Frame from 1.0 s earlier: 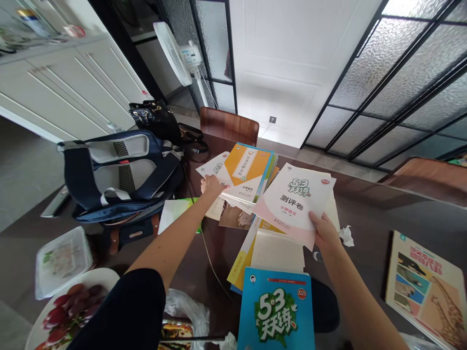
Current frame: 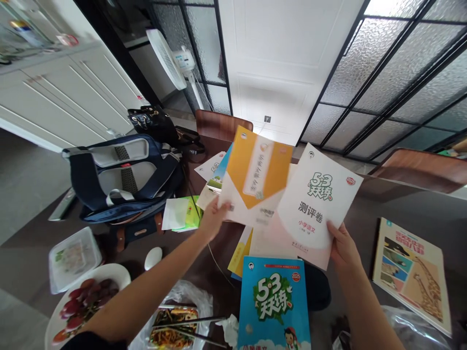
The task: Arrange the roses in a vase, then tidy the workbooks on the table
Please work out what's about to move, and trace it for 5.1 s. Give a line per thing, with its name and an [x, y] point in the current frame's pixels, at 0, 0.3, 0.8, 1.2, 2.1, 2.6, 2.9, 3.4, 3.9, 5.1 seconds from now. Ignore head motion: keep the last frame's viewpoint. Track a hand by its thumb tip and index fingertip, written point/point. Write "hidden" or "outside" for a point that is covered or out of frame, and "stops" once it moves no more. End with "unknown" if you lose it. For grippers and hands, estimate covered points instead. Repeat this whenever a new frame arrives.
white and pink 5·3 test booklet: [315, 204] [308, 226] [342, 184] [343, 189] [342, 336] outside stops
orange and white answer booklet: [255, 178] [263, 217] [301, 194] [308, 202] [375, 224] stops
blue 5-star workbook: [221, 170] [221, 170] [241, 170] [241, 168] [274, 272] outside hidden hidden hidden hidden
left hand: [233, 203]/[232, 197] [257, 222]/[262, 217] [228, 184]/[215, 180] [222, 180]/[214, 173] [223, 307]/[210, 287] outside outside outside outside outside
right hand: [327, 220]/[330, 210] [325, 237]/[331, 220] [352, 196]/[362, 186] [353, 198]/[361, 192] outside/[369, 335] outside outside outside unknown

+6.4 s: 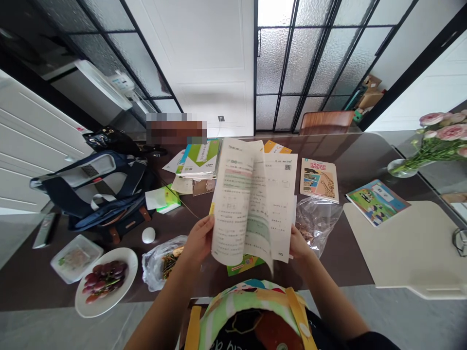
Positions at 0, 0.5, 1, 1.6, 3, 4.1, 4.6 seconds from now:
blue 5-star workbook: [253, 202] [240, 202] [242, 200] [306, 249] [344, 242] [380, 235] [399, 245]
left hand: [217, 219]/[220, 222] [181, 214]/[187, 212] [184, 210]/[185, 211] [304, 249]/[297, 233] [393, 240]/[389, 227] [371, 285]/[374, 285] [223, 206]/[227, 203]

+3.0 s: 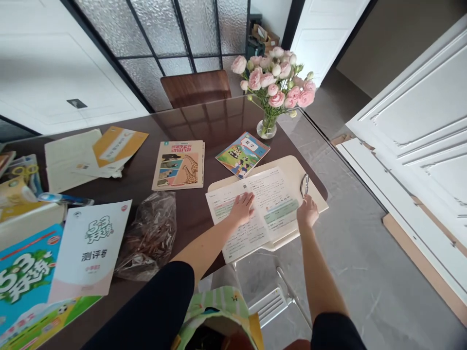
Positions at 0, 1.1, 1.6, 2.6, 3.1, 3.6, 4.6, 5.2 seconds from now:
blue 5-star workbook: [255, 212] [275, 197] [285, 201] stops
green and white answer booklet: outside outside outside outside [71, 154] [113, 154] outside outside
left hand: [253, 209]/[254, 196] [211, 276]/[221, 271] outside outside outside outside outside outside
right hand: [293, 203]/[293, 194] [234, 229]/[239, 221] [20, 297]/[33, 287] outside [54, 165]/[69, 155] [122, 160]/[128, 154] outside outside

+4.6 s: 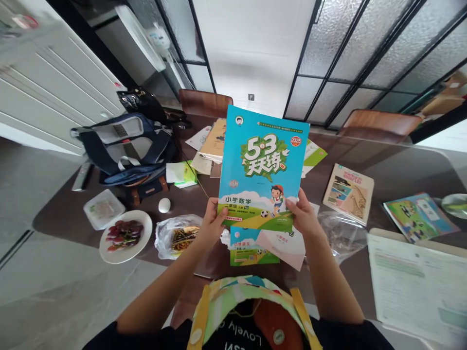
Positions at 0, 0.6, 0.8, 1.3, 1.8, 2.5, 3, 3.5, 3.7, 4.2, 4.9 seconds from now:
orange and white answer booklet: hidden hidden hidden hidden hidden [306, 132] [255, 202] [255, 191] [255, 186] [255, 173] [255, 173]
green and white answer booklet: [314, 156] [314, 156] [314, 156] [314, 156] [314, 156] [318, 142] [275, 225] [260, 232] [260, 236] stops
blue 5·3 math workbook: [263, 170] [267, 211] [262, 214] [254, 227] [252, 223] [233, 223] stops
tan dictation notebook: [215, 139] [215, 139] [215, 139] [215, 139] [215, 139] [215, 139] [215, 139] [215, 139] [215, 139] [228, 120] [228, 114]
left hand: [227, 207]/[222, 206] [267, 240]/[268, 214] [270, 247]/[268, 220] [242, 235]/[236, 224] [241, 237]/[234, 222] [242, 235]/[236, 221] [246, 226]/[252, 227] [239, 203]/[244, 194] [228, 166]/[232, 160] [229, 154]/[230, 151] [217, 142]/[221, 136]
right hand: [290, 199]/[287, 183] [277, 252]/[286, 216] [269, 257]/[278, 220] [272, 250]/[270, 233] [309, 182]/[308, 182] [322, 155]/[323, 153] [292, 231]/[290, 227] [279, 233]/[281, 223] [276, 231]/[275, 221] [279, 220]/[277, 214] [276, 218]/[274, 213]

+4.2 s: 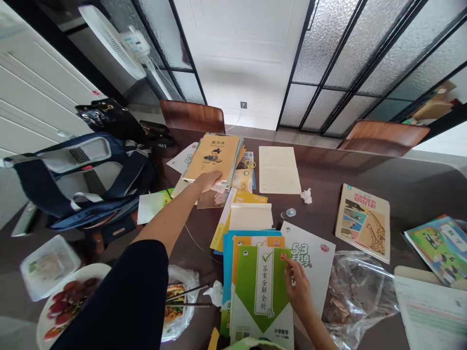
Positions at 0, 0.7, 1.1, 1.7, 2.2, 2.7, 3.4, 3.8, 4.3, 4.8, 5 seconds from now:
tan dictation notebook: [213, 158] [215, 152] [213, 158] [208, 154] [209, 155] [224, 169] [202, 166] [201, 164] [288, 257] [261, 289] [255, 293]
illustrated Chinese textbook: hidden [216, 172] hidden hidden hidden [241, 195] [239, 201] [260, 277] [261, 247] stops
left hand: [220, 179]/[222, 175] [204, 168]/[210, 160] [234, 182]/[230, 178] [222, 175]/[220, 170] [211, 174]/[211, 170] [210, 190]/[211, 190] [188, 178]/[191, 176] [183, 184]/[191, 178] [250, 336]/[272, 323] [268, 339]/[276, 313] [254, 302]/[255, 276]
right hand: [288, 271]/[285, 260] [283, 269]/[280, 261] [281, 267]/[277, 260] [281, 265]/[277, 259] [279, 265]/[274, 260] [246, 189]/[234, 194] [252, 220]/[252, 213] [283, 298]/[278, 287] [300, 270]/[272, 249] [281, 295]/[277, 270] [283, 297]/[281, 281]

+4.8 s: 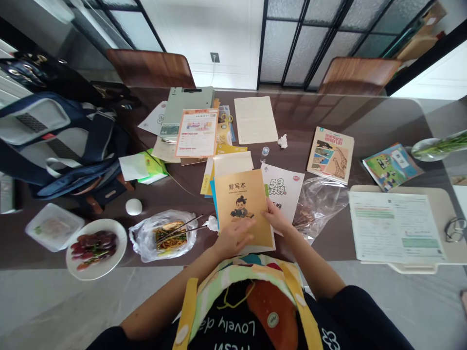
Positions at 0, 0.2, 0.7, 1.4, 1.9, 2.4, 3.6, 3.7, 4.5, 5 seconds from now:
white and pink 5·3 test booklet: [282, 191] [282, 191] [280, 196] [306, 199] [316, 194] [249, 215] [252, 221] stops
tan dictation notebook: [243, 209] [241, 217] [240, 218] [224, 227] [246, 213] [223, 209] stops
orange-bordered worksheet: [198, 132] [198, 132] [198, 132] [198, 132] [198, 132] [198, 134] [246, 196] [247, 195] [283, 134] [272, 135]
pale green clipboard folder: [184, 105] [184, 105] [184, 105] [184, 105] [184, 105] [184, 105] [95, 154] [106, 169] [123, 170] [123, 170]
orange class notes book: hidden hidden hidden hidden hidden hidden [188, 118] [188, 118] [188, 118] [168, 114]
left hand: [250, 235]/[255, 220] [241, 222]/[240, 207] [237, 221]/[217, 204] [204, 231]/[199, 231] [225, 217]/[221, 204] [176, 141]/[168, 134] [85, 182]/[78, 191] [90, 194]/[84, 202] [200, 145]/[202, 133] [155, 122]/[156, 123]
right hand: [260, 212]/[256, 197] [263, 216]/[261, 207] [294, 201]/[293, 204] [324, 203]/[324, 204] [329, 197]/[331, 195] [265, 202]/[269, 198] [263, 198]/[262, 200] [264, 201]/[263, 203] [287, 157]/[290, 159] [287, 142]/[293, 142]

